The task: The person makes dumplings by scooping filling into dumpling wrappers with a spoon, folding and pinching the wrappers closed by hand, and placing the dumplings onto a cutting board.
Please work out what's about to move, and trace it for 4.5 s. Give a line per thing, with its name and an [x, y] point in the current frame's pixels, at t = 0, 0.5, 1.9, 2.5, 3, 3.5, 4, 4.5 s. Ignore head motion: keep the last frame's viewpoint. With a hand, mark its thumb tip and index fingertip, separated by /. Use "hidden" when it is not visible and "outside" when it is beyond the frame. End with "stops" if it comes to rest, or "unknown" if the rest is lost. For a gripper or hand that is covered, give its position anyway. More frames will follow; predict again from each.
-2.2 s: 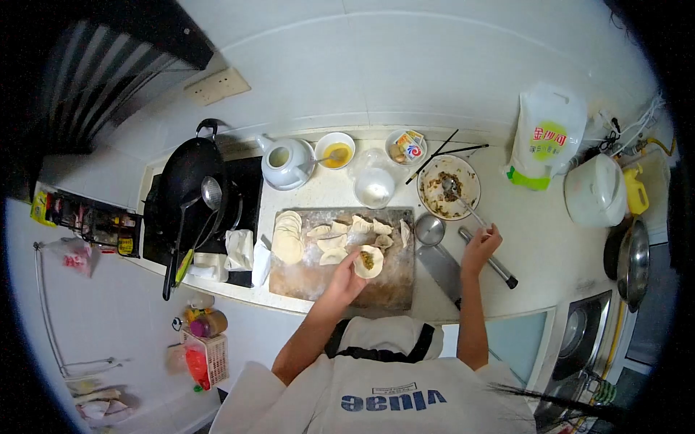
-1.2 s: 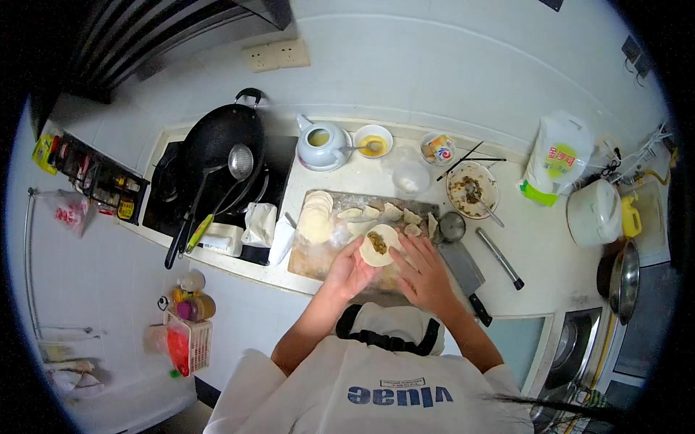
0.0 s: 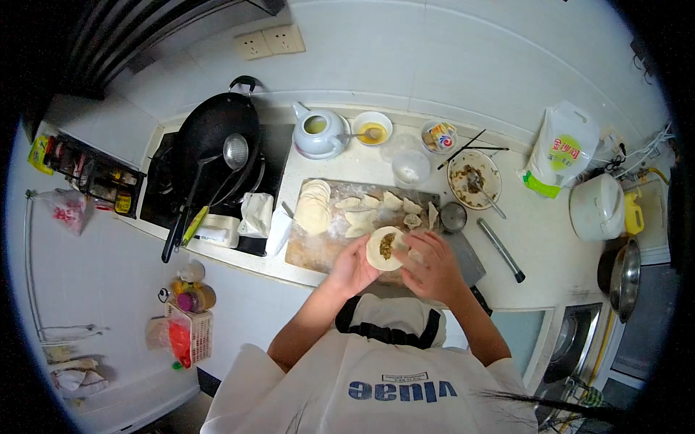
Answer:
dumpling wrapper with filling: [386, 248] [384, 256] [393, 276] [398, 268] [398, 271] [397, 282] [395, 285] [399, 287]
left hand: [366, 234]/[389, 229] [373, 243]/[391, 240] [391, 269]/[399, 237] [383, 260]/[399, 263] [387, 260]/[401, 262] [380, 253]/[402, 273] [383, 259]/[402, 271] [391, 283]/[402, 279]
right hand: [408, 269]/[399, 251] [397, 261]/[399, 253] [397, 270]/[400, 266] [406, 258]/[408, 258] [406, 266]/[408, 265] [397, 268]/[401, 267] [390, 269]/[394, 269] [388, 269]/[396, 272]

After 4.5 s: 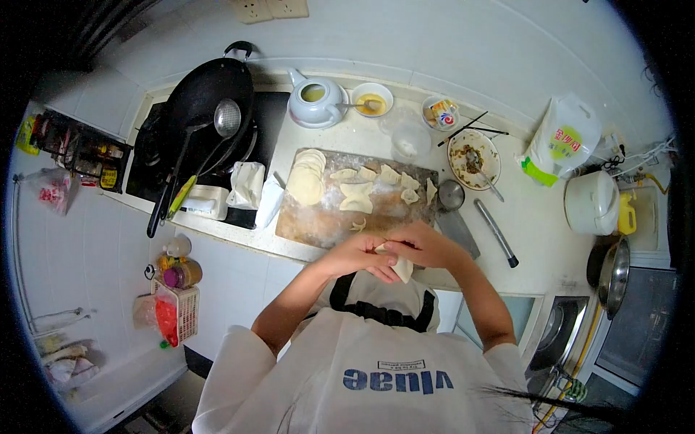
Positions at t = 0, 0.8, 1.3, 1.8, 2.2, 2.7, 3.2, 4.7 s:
dumpling wrapper with filling: [399, 264] [387, 235] [390, 233] [361, 220] [354, 213] stops
round dumpling wrapper: [305, 189] [305, 189] [305, 189] [305, 189] [305, 189] [305, 189] [305, 184] [334, 223]
small dough scrap: [357, 226] [357, 226] [357, 226] [357, 226] [357, 226] [360, 229] [411, 237] [409, 234]
left hand: [392, 259]/[403, 256] [388, 236]/[392, 236] [378, 227]/[387, 235] [353, 218]/[353, 215] [298, 196]/[294, 178] [301, 190]/[294, 178] [304, 188]/[295, 182] [320, 208]/[318, 202]
right hand: [390, 244]/[397, 248] [402, 235]/[400, 236] [403, 235]/[401, 239] [372, 221]/[373, 217] [403, 222]/[405, 216] [363, 235]/[366, 229] [411, 241]/[413, 237] [335, 214]/[334, 212]

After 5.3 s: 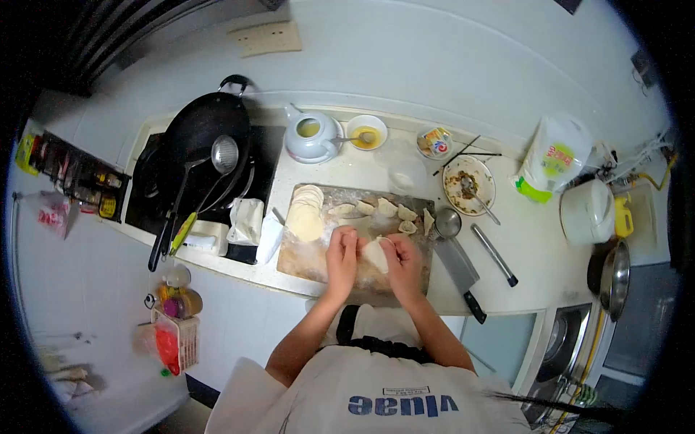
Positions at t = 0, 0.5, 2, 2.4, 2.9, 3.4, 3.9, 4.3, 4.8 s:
metal filling spoon: [483, 205] [483, 205] [480, 206] [494, 201] [474, 205] [471, 208] [502, 207] [494, 217] [491, 221]
round dumpling wrapper: [375, 254] [412, 254] [430, 247] [451, 205] [420, 232] [412, 236] [474, 200] [464, 207] [460, 210]
left hand: [351, 234]/[357, 237] [405, 233]/[420, 232] [431, 235]/[432, 239] [450, 192]/[451, 193] [418, 222]/[420, 220] [411, 226]/[413, 223] [471, 199]/[476, 190] [459, 207]/[466, 195] [450, 196]/[464, 196]
right hand: [380, 246]/[381, 243] [443, 262]/[442, 245] [500, 215]/[493, 212] [515, 215]/[509, 210] [490, 215]/[483, 212] [496, 218]/[489, 215] [520, 237]/[515, 228] [505, 256]/[502, 243] [503, 254]/[503, 245]

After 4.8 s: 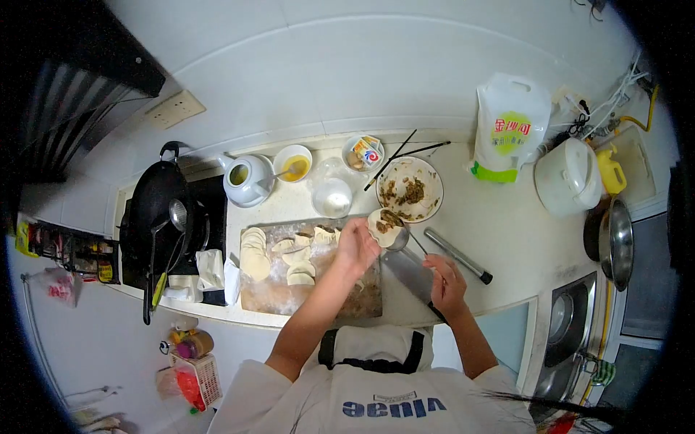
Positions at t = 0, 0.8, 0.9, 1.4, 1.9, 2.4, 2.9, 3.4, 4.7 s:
metal filling spoon: [412, 237] [398, 246] [398, 248] [404, 248] [418, 207] [422, 214] stops
round dumpling wrapper: [384, 227] [378, 232] [378, 233] [366, 239] [356, 251] [329, 279] [297, 291] [285, 291] [297, 300]
left hand: [364, 218]/[385, 212] [358, 218]/[381, 216] [361, 218]/[379, 217] [355, 223]/[371, 225] [332, 239]/[358, 236] [299, 277]/[322, 267] [286, 308]/[296, 284] [256, 296]/[277, 283] [289, 303]/[304, 291]
right hand: [436, 269]/[431, 261] [419, 281]/[410, 267] [423, 285]/[411, 272] [434, 282]/[423, 268] [440, 211]/[433, 208] [381, 253]/[388, 233] [339, 283]/[337, 258] [316, 311]/[299, 303] [296, 300]/[297, 294]

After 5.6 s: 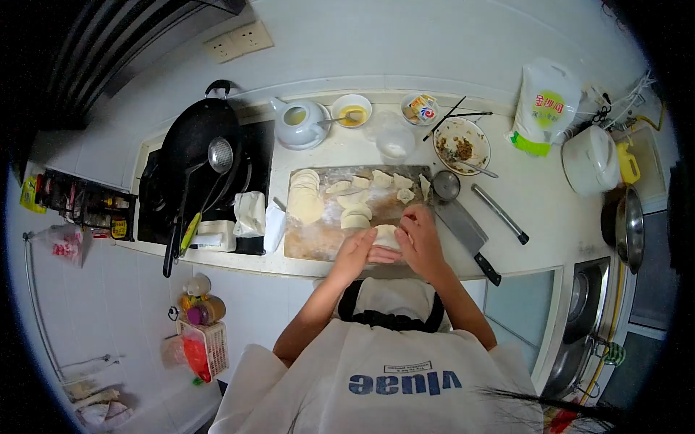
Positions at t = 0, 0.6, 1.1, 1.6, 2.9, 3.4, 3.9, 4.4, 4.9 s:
round dumpling wrapper: [388, 238] [385, 233] [384, 229] [384, 234] [355, 230] stops
round dumpling wrapper: [305, 206] [305, 206] [305, 206] [305, 206] [305, 206] [307, 204] [308, 205] [307, 204] [311, 221]
left hand: [373, 230]/[388, 233] [368, 223]/[386, 229] [367, 222]/[385, 229] [372, 229]/[383, 229] [304, 206]/[292, 191] [307, 205]/[294, 196] [300, 195]/[294, 196] [299, 195]/[294, 194] [295, 207]/[292, 203]
right hand: [399, 229]/[405, 230] [394, 230]/[399, 229] [395, 226]/[397, 224] [393, 224]/[392, 222] [418, 221]/[421, 220] [422, 228]/[423, 225] [429, 228]/[426, 229] [428, 225]/[419, 229] [393, 235]/[394, 232]

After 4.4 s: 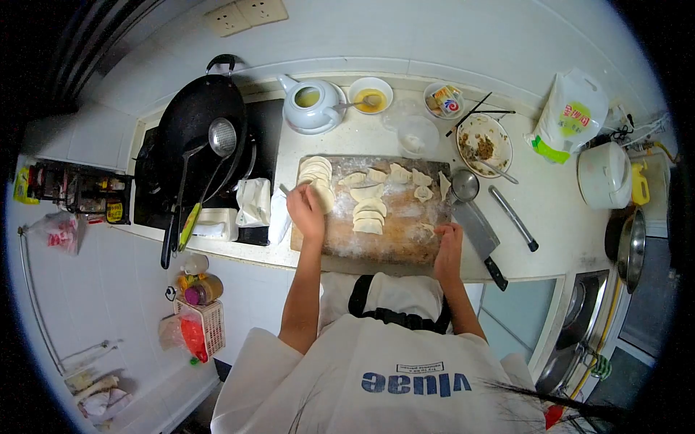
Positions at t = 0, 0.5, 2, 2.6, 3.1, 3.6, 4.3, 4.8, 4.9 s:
round dumpling wrapper: [318, 196] [324, 219] [327, 240] [328, 228] [332, 223] [332, 227] [335, 230] [324, 229] [321, 232]
left hand: [311, 188]/[305, 186] [308, 205]/[304, 200] [313, 223]/[318, 217] [321, 229]/[334, 220] [322, 231]/[339, 220] [317, 234]/[336, 224] [324, 229]/[336, 234] [303, 230]/[330, 212] [305, 234]/[332, 211]
right hand: [448, 233]/[436, 233] [411, 239]/[412, 235] [331, 225]/[320, 232] [328, 243]/[333, 237] [330, 239]/[332, 234] [326, 241]/[334, 237] [338, 228]/[345, 226] [317, 266]/[319, 258] [318, 265]/[321, 258]

